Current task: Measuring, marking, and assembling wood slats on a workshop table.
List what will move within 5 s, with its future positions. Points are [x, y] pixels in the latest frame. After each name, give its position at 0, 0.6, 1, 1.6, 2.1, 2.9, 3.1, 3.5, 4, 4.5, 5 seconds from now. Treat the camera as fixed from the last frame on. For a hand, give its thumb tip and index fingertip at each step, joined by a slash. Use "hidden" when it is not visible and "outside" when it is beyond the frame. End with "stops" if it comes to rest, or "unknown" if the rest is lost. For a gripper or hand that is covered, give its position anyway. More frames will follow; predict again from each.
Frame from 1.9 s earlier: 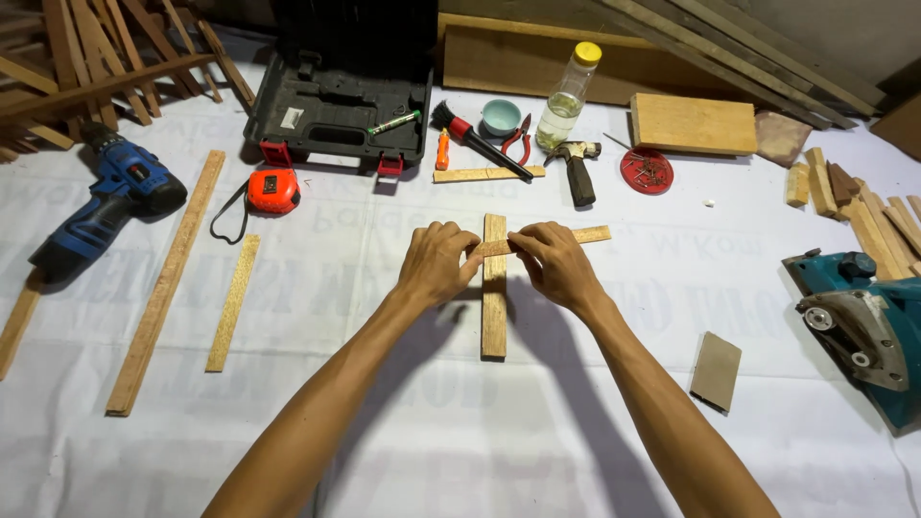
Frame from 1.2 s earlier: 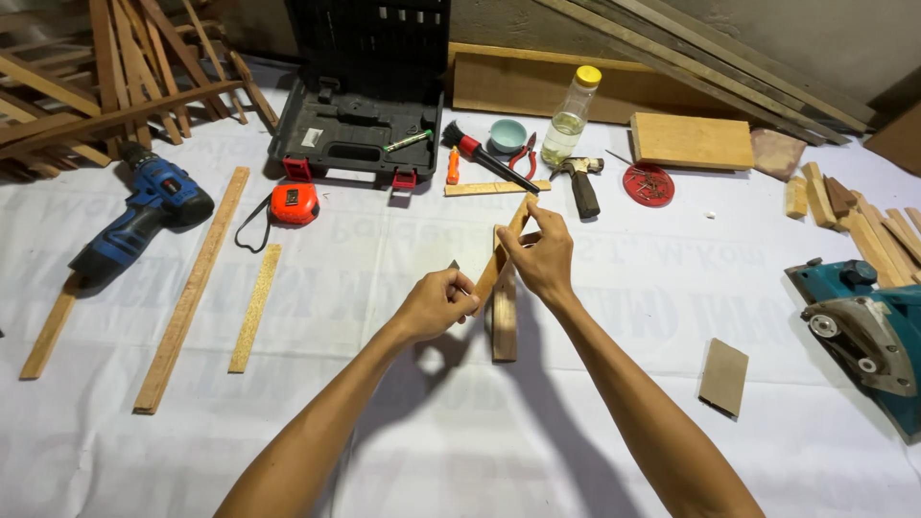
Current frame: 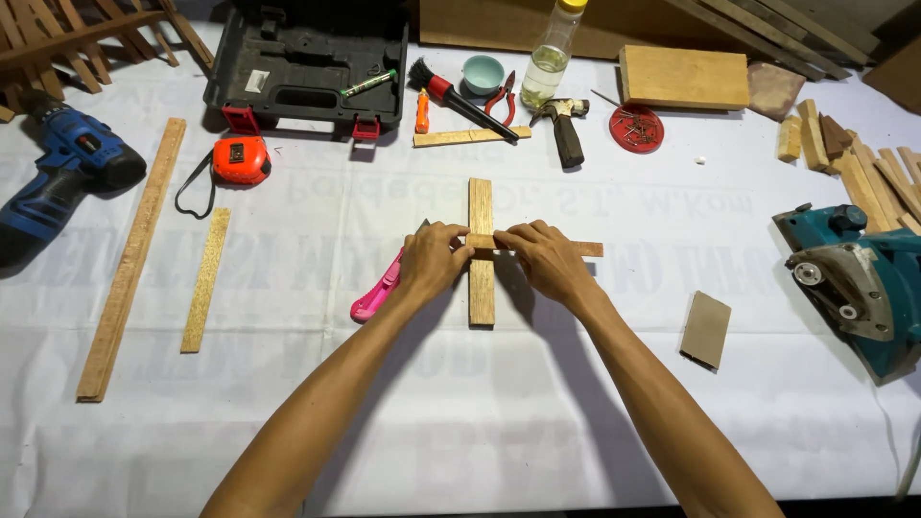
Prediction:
pink utility knife: [387, 282] [367, 255] [355, 258] [392, 239] [414, 210] [433, 237] [436, 237] [433, 237] [439, 244] [443, 245] [448, 241]
left hand: [472, 251]/[467, 235] [429, 270]/[411, 238] [398, 269]/[388, 251] [429, 266]/[428, 244] [447, 274]/[434, 230] [451, 279]/[439, 235] [454, 276]/[442, 235] [448, 277]/[436, 232] [451, 264]/[442, 227] [454, 276]/[441, 232] [452, 268]/[440, 226]
right hand: [522, 255]/[498, 232] [468, 259]/[453, 232] [432, 271]/[412, 247] [471, 246]/[465, 233] [461, 233]/[465, 227] [466, 234]/[468, 230] [466, 236]/[468, 231] [464, 234]/[467, 230] [462, 242]/[464, 237] [466, 234]/[469, 228] [466, 235]/[469, 229]

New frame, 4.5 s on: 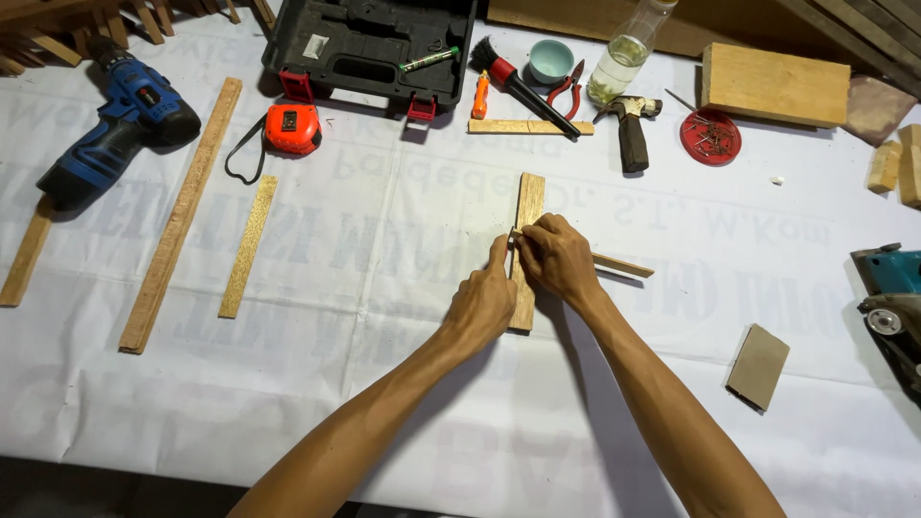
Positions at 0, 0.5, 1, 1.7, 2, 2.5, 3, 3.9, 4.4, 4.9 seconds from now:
pink utility knife: [502, 259] [503, 253] [501, 259] [504, 257] [493, 259] [463, 264] [389, 176] [402, 177] stops
left hand: [505, 285]/[495, 236] [503, 276]/[495, 229] [502, 279]/[497, 236] [504, 278]/[499, 230] [490, 283]/[489, 236] [458, 276]/[459, 261] [397, 175]/[408, 150] [405, 210]/[407, 182] [568, 265]/[585, 243] [694, 339]/[712, 323]
right hand: [521, 239]/[524, 233] [520, 240]/[524, 235] [519, 242]/[522, 235] [520, 243]/[523, 237] [528, 257]/[525, 246] [507, 264]/[503, 230] [418, 212]/[429, 159] [447, 224]/[450, 173] [617, 290]/[636, 241] [755, 396]/[801, 343]

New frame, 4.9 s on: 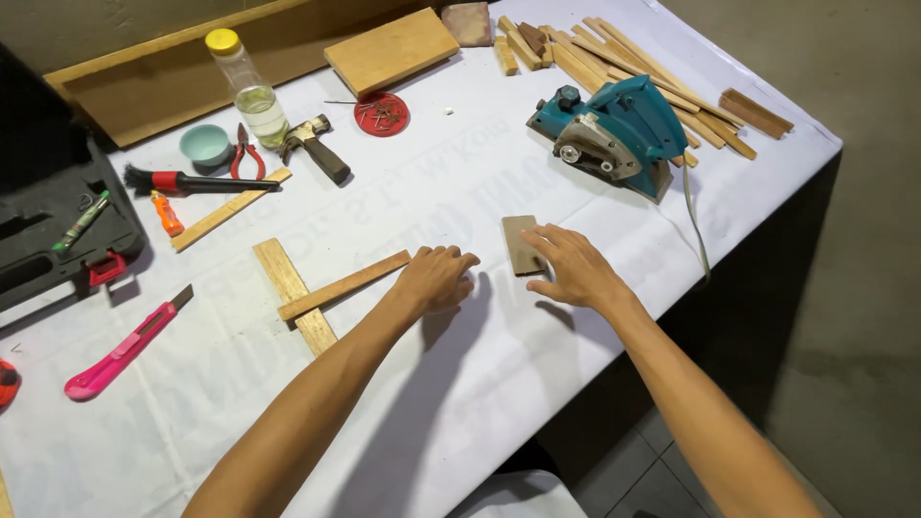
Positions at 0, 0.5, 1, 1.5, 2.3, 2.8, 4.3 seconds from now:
thin short wood slat: [345, 285] [345, 285] [345, 285] [345, 285] [360, 307] [337, 331] [326, 340]
folded gray-brown sandpaper: [522, 245] [533, 252] [546, 224] [452, 276] [290, 366] [274, 337] [288, 296]
left hand: [467, 285]/[473, 262] [513, 253]/[509, 228] [560, 218]/[528, 210] [465, 262]/[456, 249] [268, 357]/[288, 349] [275, 341]/[257, 321] [297, 311]/[279, 279]
right hand: [532, 290]/[524, 233] [559, 288]/[529, 220] [583, 257]/[560, 177] [501, 300]/[457, 241] [350, 320]/[338, 304] [308, 322]/[316, 306] [328, 371]/[292, 272]

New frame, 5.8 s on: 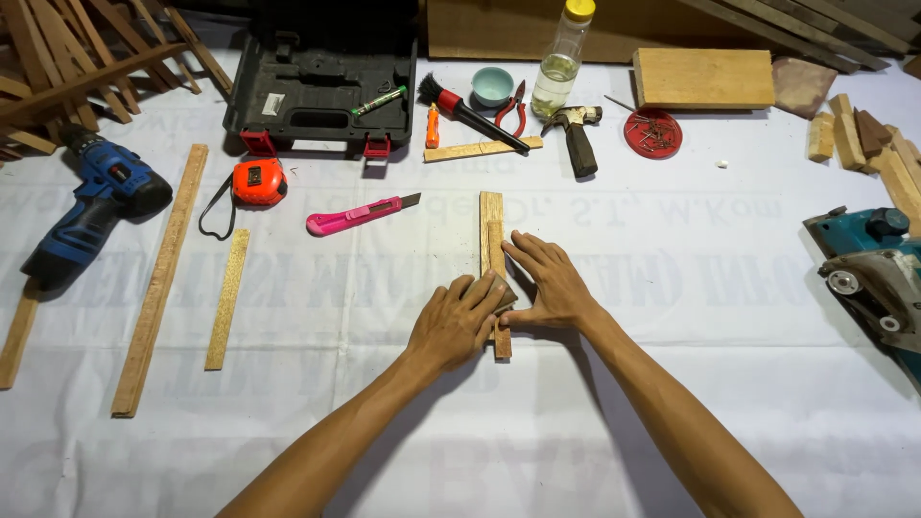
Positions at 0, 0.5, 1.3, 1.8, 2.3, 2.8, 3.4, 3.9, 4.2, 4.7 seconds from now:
thin short wood slat: [498, 286] [499, 292] [494, 285] [495, 243] stops
folded gray-brown sandpaper: [492, 294] [489, 227] [479, 300] [479, 256] [481, 300] [482, 246] [480, 284] [482, 204] [482, 203] [483, 281]
left hand: [492, 321]/[498, 287] [498, 250]/[501, 218] [487, 330]/[488, 297] [487, 284]/[487, 253] [478, 330]/[490, 298] [486, 267]/[493, 242] [484, 307]/[488, 280] [483, 225]/[488, 196] [486, 223]/[490, 197] [485, 307]/[490, 276]
right hand: [499, 324]/[506, 242] [494, 321]/[515, 221] [506, 381]/[500, 293] [494, 327]/[497, 256] [502, 319]/[498, 258] [497, 311]/[512, 220] [496, 319]/[500, 224] [496, 306]/[515, 211] [495, 306]/[516, 210] [495, 310]/[500, 232]

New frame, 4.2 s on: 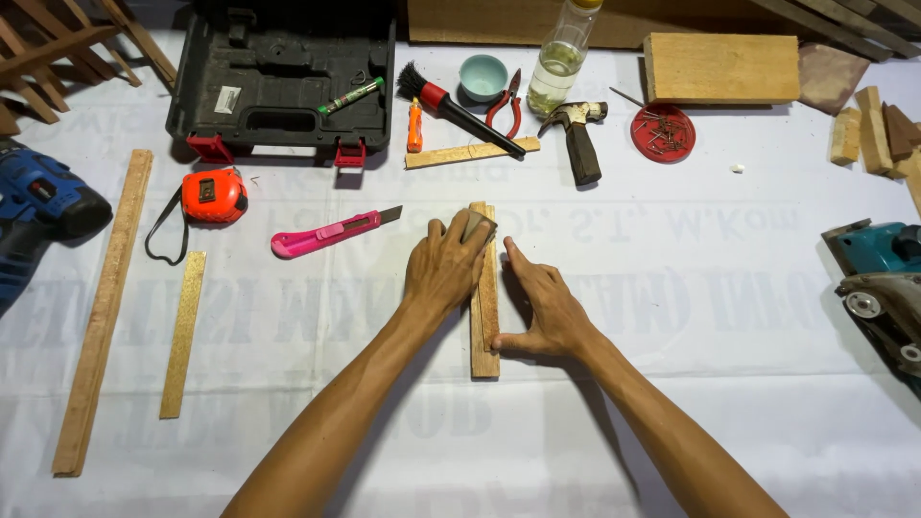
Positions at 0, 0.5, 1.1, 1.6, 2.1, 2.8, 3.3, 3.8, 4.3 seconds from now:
folded gray-brown sandpaper: [475, 230] [475, 311] [475, 215] [478, 317] [467, 330] [562, 340] [630, 268] [622, 234] [615, 233]
left hand: [479, 253]/[484, 224] [478, 350]/[484, 317] [479, 233]/[484, 207] [484, 364]/[492, 330] [471, 355]/[471, 329] [589, 374]/[581, 365] [621, 264]/[624, 263] [625, 240]/[627, 226] [628, 284]/[630, 255]
right hand: [488, 353]/[513, 243] [488, 352]/[495, 263] [488, 343]/[507, 240] [497, 341]/[495, 274] [515, 345]/[511, 281] [599, 334]/[598, 317] [689, 277]/[689, 273] [681, 238]/[684, 226] [675, 273]/[679, 241]

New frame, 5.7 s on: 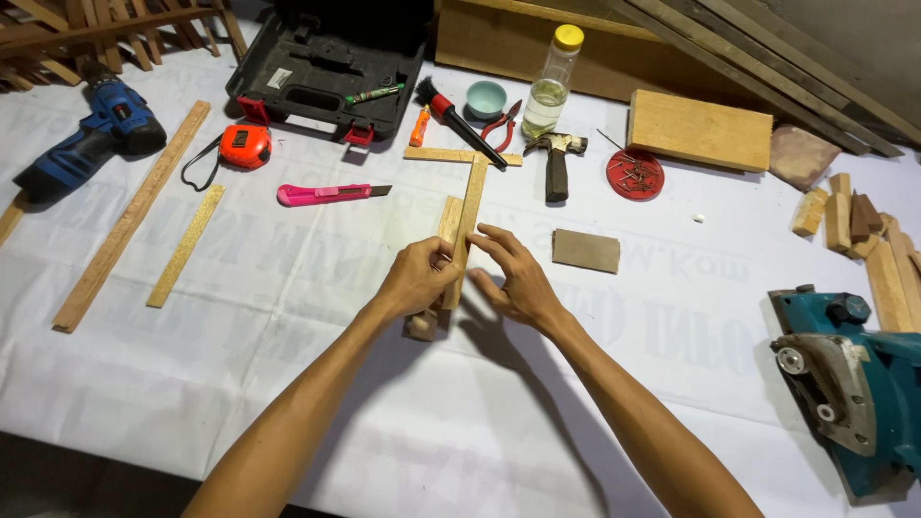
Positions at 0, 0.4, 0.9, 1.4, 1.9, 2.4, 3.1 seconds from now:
thin short wood slat: [466, 230] [520, 234] [519, 251] [553, 273] [473, 274] [277, 290] [184, 235]
left hand: [460, 267]/[454, 259] [521, 280]/[516, 273] [515, 288]/[495, 288] [536, 297]/[519, 286] [461, 310]/[457, 281] [254, 321]/[252, 303] [159, 257]/[141, 241]
right hand: [474, 274]/[469, 237] [521, 257]/[526, 240] [530, 279]/[537, 270] [560, 284]/[563, 276] [481, 284]/[490, 269] [290, 301]/[267, 270] [186, 258]/[166, 214]

